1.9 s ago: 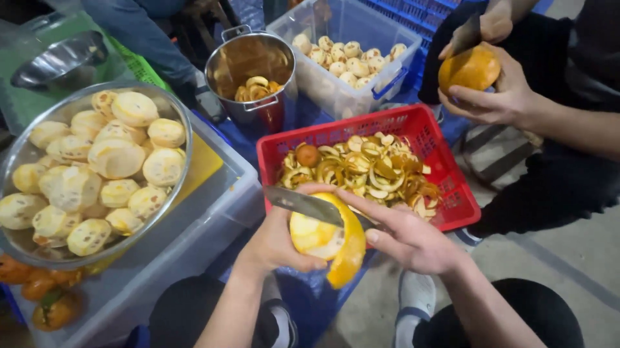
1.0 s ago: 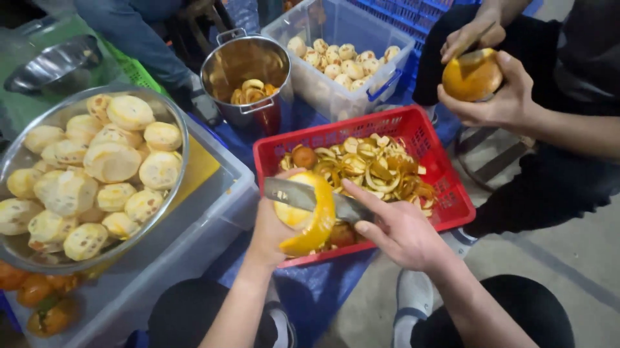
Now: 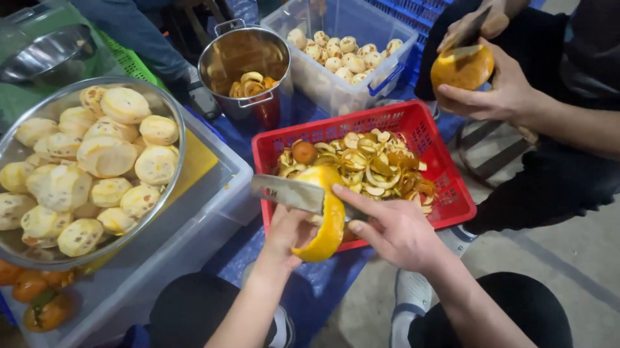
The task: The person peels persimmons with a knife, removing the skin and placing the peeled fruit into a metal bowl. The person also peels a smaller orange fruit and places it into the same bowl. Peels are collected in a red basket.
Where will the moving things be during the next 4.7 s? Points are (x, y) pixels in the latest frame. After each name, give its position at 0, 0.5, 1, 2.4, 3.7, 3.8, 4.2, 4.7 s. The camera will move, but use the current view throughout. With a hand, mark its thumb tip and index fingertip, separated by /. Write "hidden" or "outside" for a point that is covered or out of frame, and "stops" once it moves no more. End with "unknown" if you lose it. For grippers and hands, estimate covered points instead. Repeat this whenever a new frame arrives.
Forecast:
partly peeled orange fruit: (315, 191) (300, 186) (302, 192) (314, 201) (316, 190) (302, 187) (326, 209) (329, 194)
knife with pink handle: (310, 198) (319, 199) (316, 193) (314, 206) (313, 198) (333, 201) (327, 200) (328, 183)
left hand: (324, 199)/(313, 173) (306, 212)/(293, 157) (308, 219)/(299, 160) (304, 223)/(314, 166) (297, 187)/(321, 171) (288, 187)/(311, 167) (315, 223)/(332, 166) (336, 224)/(330, 161)
right hand: (355, 222)/(337, 186) (360, 226)/(356, 169) (364, 223)/(352, 172) (362, 227)/(343, 179) (359, 226)/(345, 184) (371, 227)/(358, 184) (374, 224)/(351, 183) (373, 217)/(353, 179)

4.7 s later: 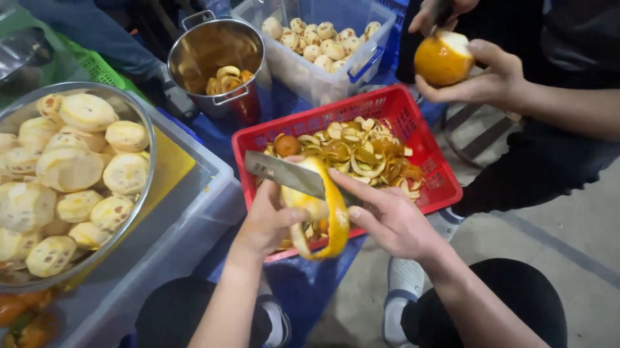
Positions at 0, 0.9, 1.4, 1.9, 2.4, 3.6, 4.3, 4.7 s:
partly peeled orange fruit: (307, 191) (302, 191) (307, 183) (302, 188) (313, 200) (306, 193) (312, 190) (286, 185)
knife with pink handle: (304, 180) (317, 184) (302, 186) (320, 188) (314, 183) (317, 179) (317, 152) (364, 137)
left hand: (315, 222)/(307, 156) (328, 228)/(302, 152) (334, 210)/(311, 159) (323, 216)/(306, 169) (328, 226)/(316, 172) (323, 222)/(294, 155) (320, 221)/(294, 163) (300, 217)/(269, 157)
right hand: (352, 212)/(330, 174) (358, 210)/(338, 165) (346, 213)/(329, 175) (358, 211)/(343, 165) (359, 210)/(335, 175) (356, 204)/(333, 170) (345, 176)/(326, 169) (372, 142)/(366, 166)

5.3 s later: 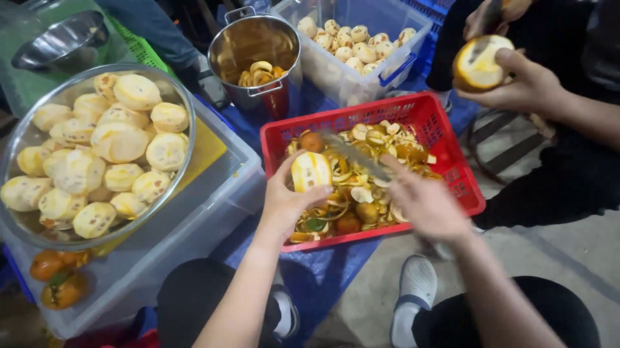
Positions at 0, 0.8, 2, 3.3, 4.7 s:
partly peeled orange fruit: (311, 174) (321, 174) (336, 187) (321, 165) (321, 178)
knife with pink handle: (368, 164) (324, 185) (335, 167) (330, 181) (376, 154)
left hand: (331, 190)/(302, 152) (345, 206)/(319, 150) (348, 215)/(314, 136) (336, 196)/(316, 156) (313, 177)/(310, 155)
right hand: (388, 195)/(385, 165) (357, 210)/(348, 171) (370, 193)/(352, 159) (366, 204)/(354, 165) (377, 183)/(392, 152)

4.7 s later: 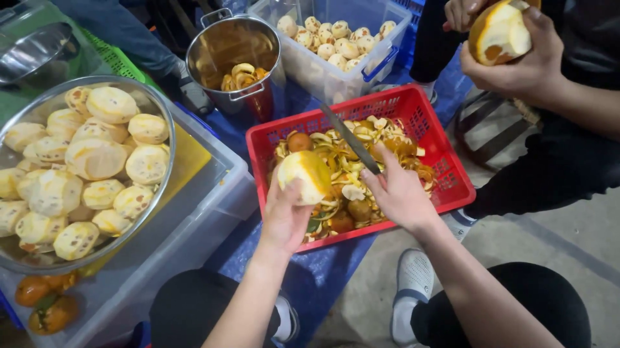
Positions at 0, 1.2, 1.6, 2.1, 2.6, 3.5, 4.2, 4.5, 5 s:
partly peeled orange fruit: (304, 177) (288, 166) (282, 163) (296, 162) (303, 168) (286, 157) (287, 164) (288, 166) (284, 172)
knife with pink handle: (358, 149) (356, 148) (358, 169) (367, 148) (324, 148) (316, 179) (314, 173) (321, 168) (326, 164)
left hand: (296, 176)/(292, 153) (250, 163)/(295, 164) (251, 166)/(285, 160) (302, 179)/(272, 148) (309, 180)/(282, 147) (305, 183)/(265, 145) (307, 189)/(267, 148) (312, 195)/(274, 152) (305, 201)/(269, 149)
right hand: (361, 178)/(374, 146) (382, 165)/(375, 175) (371, 201)/(380, 182) (387, 164)/(368, 173) (363, 185)/(359, 165) (355, 206)/(361, 188) (360, 199)/(365, 186) (367, 195)/(370, 187) (378, 191)/(378, 188)

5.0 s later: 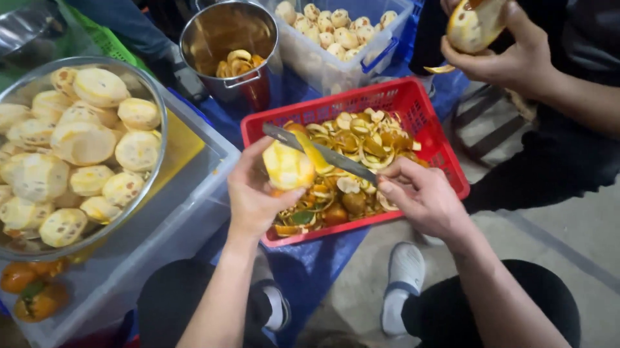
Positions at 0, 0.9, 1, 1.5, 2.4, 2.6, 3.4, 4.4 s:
partly peeled orange fruit: (289, 164) (289, 165) (291, 164) (285, 162) (280, 163) (283, 161) (294, 158) (282, 150)
knife with pink handle: (331, 158) (331, 174) (333, 174) (331, 174) (328, 168) (338, 173) (323, 158) (320, 168)
left hand: (309, 195)/(274, 141) (309, 185)/(278, 138) (309, 184)/(279, 137) (307, 184)/(269, 136) (306, 186)/(256, 140) (315, 189)/(265, 142) (288, 164)/(269, 137) (290, 166)/(256, 133)
right hand: (383, 186)/(383, 183) (379, 198)/(379, 190) (380, 200)/(380, 191) (375, 202)/(376, 195) (370, 201)/(369, 198) (376, 198)/(373, 200) (365, 188)/(356, 186) (363, 200)/(361, 191)

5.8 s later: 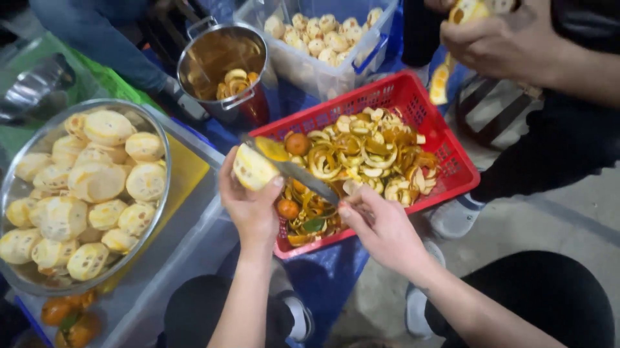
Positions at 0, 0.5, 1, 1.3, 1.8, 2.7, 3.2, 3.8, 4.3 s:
partly peeled orange fruit: (258, 166) (273, 170) (260, 168) (258, 164) (245, 165) (242, 166) (235, 166) (239, 165) (240, 167)
knife with pink handle: (304, 177) (304, 169) (297, 173) (293, 175) (288, 193) (288, 189) (301, 185) (307, 177) (308, 175)
left hand: (286, 177)/(234, 149) (288, 179)/(245, 150) (268, 178)/(239, 153) (281, 181)/(228, 162) (272, 170)/(216, 162) (265, 169)/(209, 171) (269, 170)/(204, 170) (273, 179)/(205, 168) (257, 191)/(214, 157)
right hand: (341, 210)/(343, 209) (338, 203)/(342, 201) (351, 188)/(355, 204) (336, 213)/(336, 208) (332, 226)/(340, 219) (331, 223)/(340, 212) (343, 218)/(351, 208) (350, 207)/(356, 200) (358, 208)/(361, 200)

